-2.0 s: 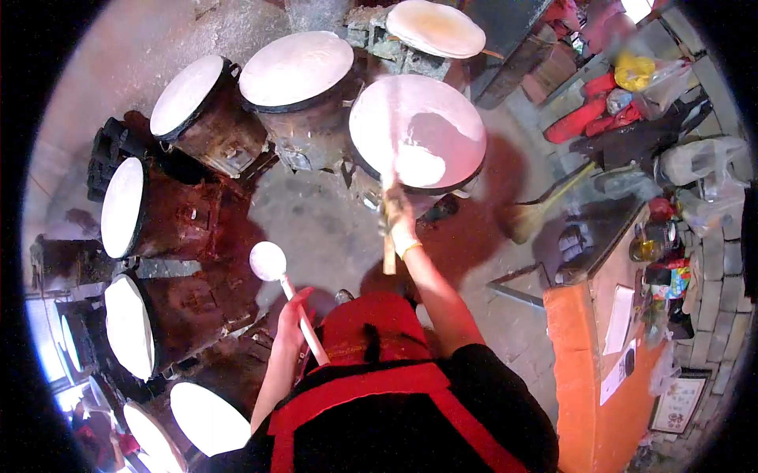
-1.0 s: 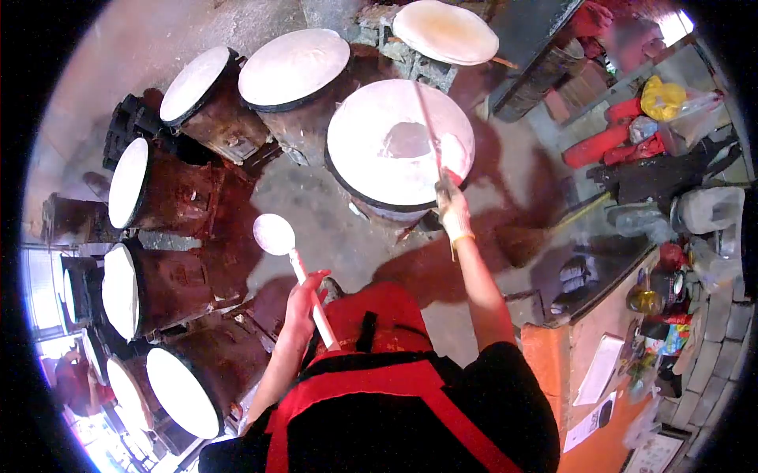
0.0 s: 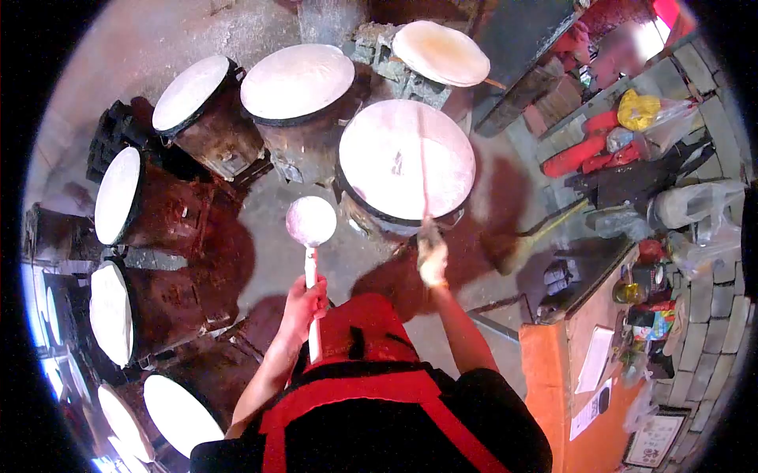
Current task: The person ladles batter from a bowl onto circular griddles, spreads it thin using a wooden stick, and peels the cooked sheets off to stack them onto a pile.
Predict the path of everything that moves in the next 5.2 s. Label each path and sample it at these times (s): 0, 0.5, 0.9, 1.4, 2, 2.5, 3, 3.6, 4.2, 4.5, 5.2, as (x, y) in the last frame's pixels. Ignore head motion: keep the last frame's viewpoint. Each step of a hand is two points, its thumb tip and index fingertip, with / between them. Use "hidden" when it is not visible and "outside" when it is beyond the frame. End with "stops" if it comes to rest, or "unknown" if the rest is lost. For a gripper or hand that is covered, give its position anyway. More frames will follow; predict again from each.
metal ladle with white handle: (311, 263) (338, 215) (387, 205) (365, 196) (230, 275) (186, 300) (184, 288) (172, 289) (142, 314) (147, 363) (149, 421)
flat wooden spreading stick: (426, 195) (413, 221) (398, 211) (397, 234) (216, 261) (190, 310) (188, 284) (175, 282) (146, 307) (152, 356) (149, 413)
thin round cooked sheet: (110, 313) (110, 313) (110, 313) (110, 313) (110, 313) (110, 313) (110, 313) (110, 313) (110, 313) (93, 297) (98, 294)
left hand: (323, 284)/(321, 281) (343, 226)/(343, 233) (392, 205)/(395, 204) (370, 201)/(368, 203) (232, 272)/(242, 281) (190, 299)/(195, 299) (183, 291)/(187, 285) (171, 290)/(175, 285) (143, 308)/(143, 305) (147, 364)/(147, 360) (148, 419)/(148, 415)
right hand: (424, 235)/(428, 221) (431, 285)/(433, 264) (401, 273)/(403, 262) (434, 267)/(432, 256) (277, 278)/(269, 258) (273, 188)/(276, 188) (276, 175)/(281, 174) (274, 177)/(277, 176) (120, 268)/(119, 265) (99, 305)/(99, 300) (71, 263)/(72, 254)

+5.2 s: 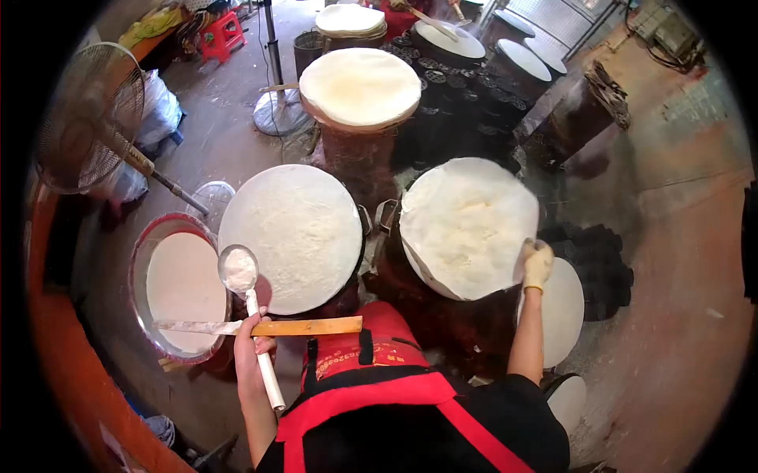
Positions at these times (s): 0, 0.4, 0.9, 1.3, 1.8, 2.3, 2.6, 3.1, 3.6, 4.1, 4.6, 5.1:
metal ladle with white handle: (253, 310) (223, 281) (191, 273) (189, 269) (194, 299) (202, 313) (177, 328) (159, 301) (138, 292) (46, 316) (150, 308) (498, 250)
flat wooden spreading stick: (261, 328) (226, 301) (192, 291) (189, 292) (206, 318) (208, 328) (154, 301) (164, 287) (173, 295) (107, 262) (304, 274) (519, 274)
thin round cooked sheet: (469, 227) (468, 183) (475, 133) (385, 15) (355, 84) stops
left hand: (255, 315)/(261, 311) (223, 287)/(231, 281) (192, 279)/(201, 272) (190, 279)/(197, 273) (194, 305)/(200, 302) (205, 316)/(210, 311) (165, 333)/(178, 328) (165, 318)/(161, 312) (140, 291)/(140, 293) (48, 320)/(55, 318) (146, 311)/(153, 317) (472, 269)/(474, 251)
right hand: (529, 239)/(535, 242) (523, 137)/(530, 136) (508, 75)/(527, 76) (415, 32)/(414, 28) (390, 105)/(387, 97) (268, 215)/(255, 191) (202, 308)/(178, 284) (194, 307)/(180, 291) (222, 326)/(196, 304) (192, 315)/(166, 290) (337, 355)/(333, 329) (502, 327)/(514, 308)

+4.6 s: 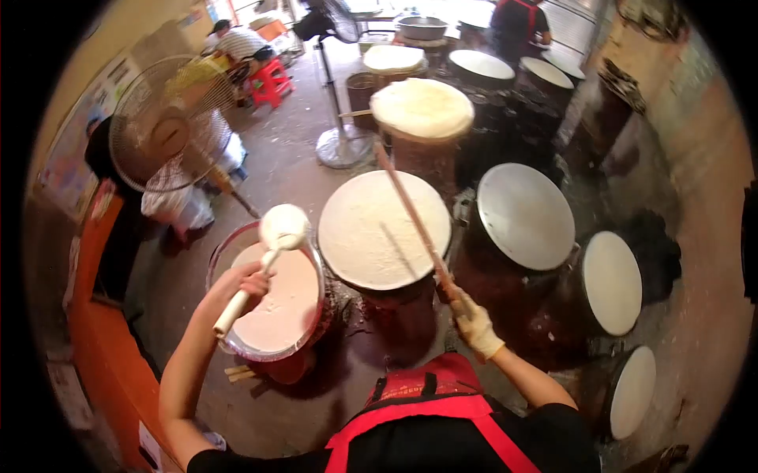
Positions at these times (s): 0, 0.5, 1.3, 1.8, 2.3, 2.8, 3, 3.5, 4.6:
metal ladle with white handle: (267, 260) (576, 195) (578, 162) (511, 206) (448, 269) (446, 278) (460, 286) (487, 312) (484, 286)
flat wooden spreading stick: (424, 236) (595, 221) (575, 243) (557, 230) (546, 222) (541, 221) (561, 232) (556, 222) (552, 263)
left hand: (260, 263)/(269, 269) (562, 210)/(559, 197) (561, 181)/(567, 176) (514, 215)/(511, 216) (460, 275)/(460, 281) (462, 287)/(461, 290) (475, 294)/(474, 298) (504, 312)/(497, 306) (498, 301)/(493, 296)
right hand: (455, 315)/(453, 286) (591, 271)/(597, 252) (571, 262)/(573, 255) (557, 247)/(557, 241) (545, 239)/(547, 229) (546, 241)/(542, 234) (567, 245)/(560, 242) (577, 243)/(570, 234) (556, 277)/(552, 271)

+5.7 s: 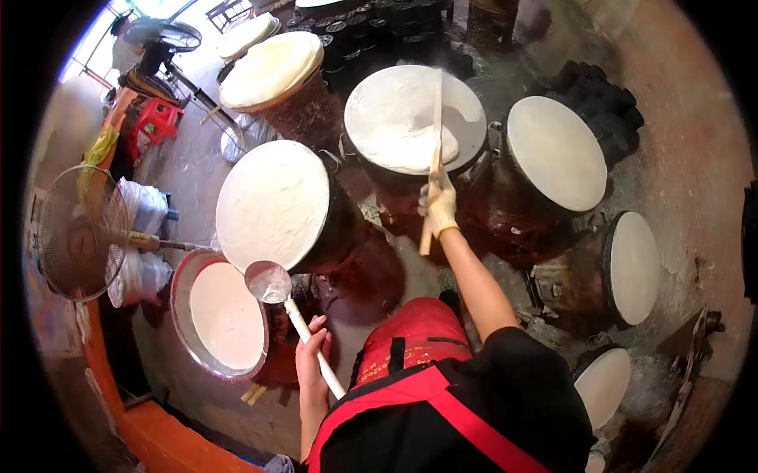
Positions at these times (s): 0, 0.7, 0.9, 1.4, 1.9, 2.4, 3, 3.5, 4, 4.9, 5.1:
metal ladle with white handle: (296, 318) (375, 255) (397, 238) (399, 222) (399, 217) (393, 201) (407, 159) (381, 252) (347, 322) (237, 391) (224, 370)
flat wooden spreading stick: (435, 163) (447, 170) (472, 165) (473, 126) (479, 152) (456, 161) (475, 167) (486, 149) (425, 191) (245, 284) (167, 218)
thin round cooked sheet: (272, 207) (272, 207) (272, 207) (272, 207) (272, 207) (272, 207) (272, 207) (272, 207) (272, 207) (261, 211) (235, 197)
left hand: (321, 332)/(319, 319) (404, 273)/(398, 261) (428, 259)/(420, 247) (424, 236)/(425, 233) (415, 234)/(415, 233) (403, 205)/(401, 213) (420, 154)/(422, 157) (390, 249)/(391, 258) (349, 325)/(357, 318) (241, 389)/(244, 387) (228, 369)/(232, 368)
right hand: (437, 168)/(424, 174) (462, 189)/(453, 179) (495, 192)/(486, 180) (484, 154)/(482, 141) (474, 176)/(478, 164) (482, 197)/(479, 182) (489, 182)/(477, 177) (493, 184)/(490, 175) (461, 226)/(459, 203) (269, 250)/(270, 239) (199, 181)/(209, 170)

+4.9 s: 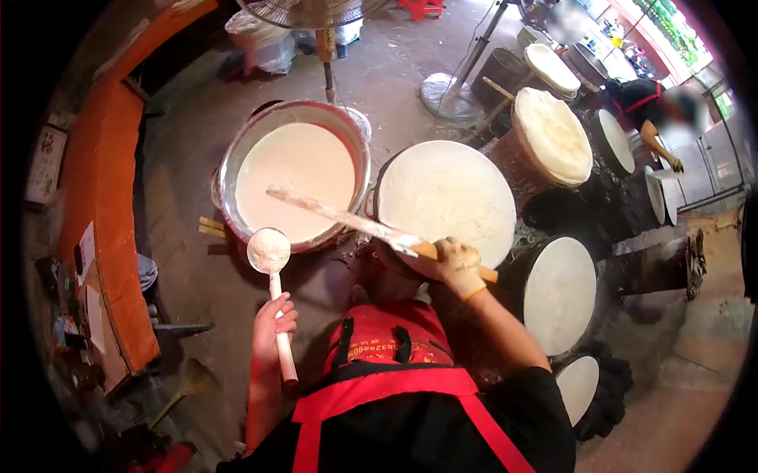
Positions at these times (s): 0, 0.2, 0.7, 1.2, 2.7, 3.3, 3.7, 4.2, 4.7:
metal ladle with white handle: (276, 292) (293, 270) (380, 239) (448, 232) (337, 202) (303, 262) (320, 297) (342, 340) (339, 342)
flat wooden spreading stick: (381, 232) (428, 123) (635, 147) (612, 170) (461, 250) (451, 234) (479, 243) (478, 236) (472, 227)
thin round cooked sheet: (447, 206) (459, 182) (569, 118) (555, 135) stops
left hand: (283, 297)/(286, 297) (300, 276)/(303, 278) (380, 246)/(388, 244) (449, 244)/(453, 239) (342, 214)/(341, 219) (319, 268)/(322, 270) (335, 294)/(336, 300) (355, 331)/(357, 328) (354, 335)/(354, 331)
right hand: (434, 252)/(442, 246) (492, 168)/(500, 171) (619, 143)/(614, 147) (598, 173)/(597, 178) (444, 265)/(453, 259) (443, 257)/(451, 247) (475, 268)/(478, 256) (483, 252)/(481, 240) (495, 252)/(488, 238)

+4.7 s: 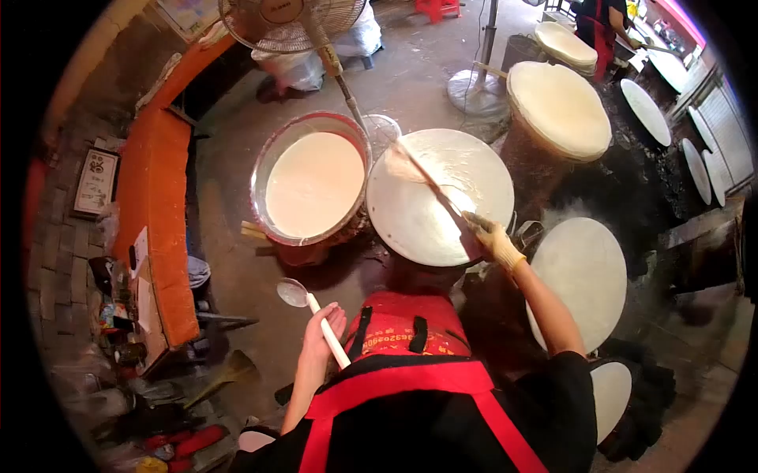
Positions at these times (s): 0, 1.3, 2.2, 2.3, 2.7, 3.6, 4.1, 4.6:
metal ladle with white handle: (317, 313) (245, 280) (257, 286) (260, 288) (281, 294) (325, 293) (308, 268) (302, 263)
flat wooden spreading stick: (449, 205) (360, 189) (346, 220) (357, 232) (382, 247) (429, 270) (441, 246) (445, 269)
left hand: (330, 307)/(334, 305) (254, 282)/(259, 283) (265, 295)/(271, 292) (268, 294)/(275, 292) (290, 301)/(295, 298) (338, 303)/(341, 298) (314, 278)/(313, 284) (305, 275)/(305, 278)
right hand: (476, 229)/(469, 215) (345, 210)/(360, 200) (346, 237)/(345, 237) (347, 253)/(359, 246) (377, 269)/(369, 272) (443, 304)/(440, 299) (445, 269)/(455, 262) (421, 280)/(434, 273)

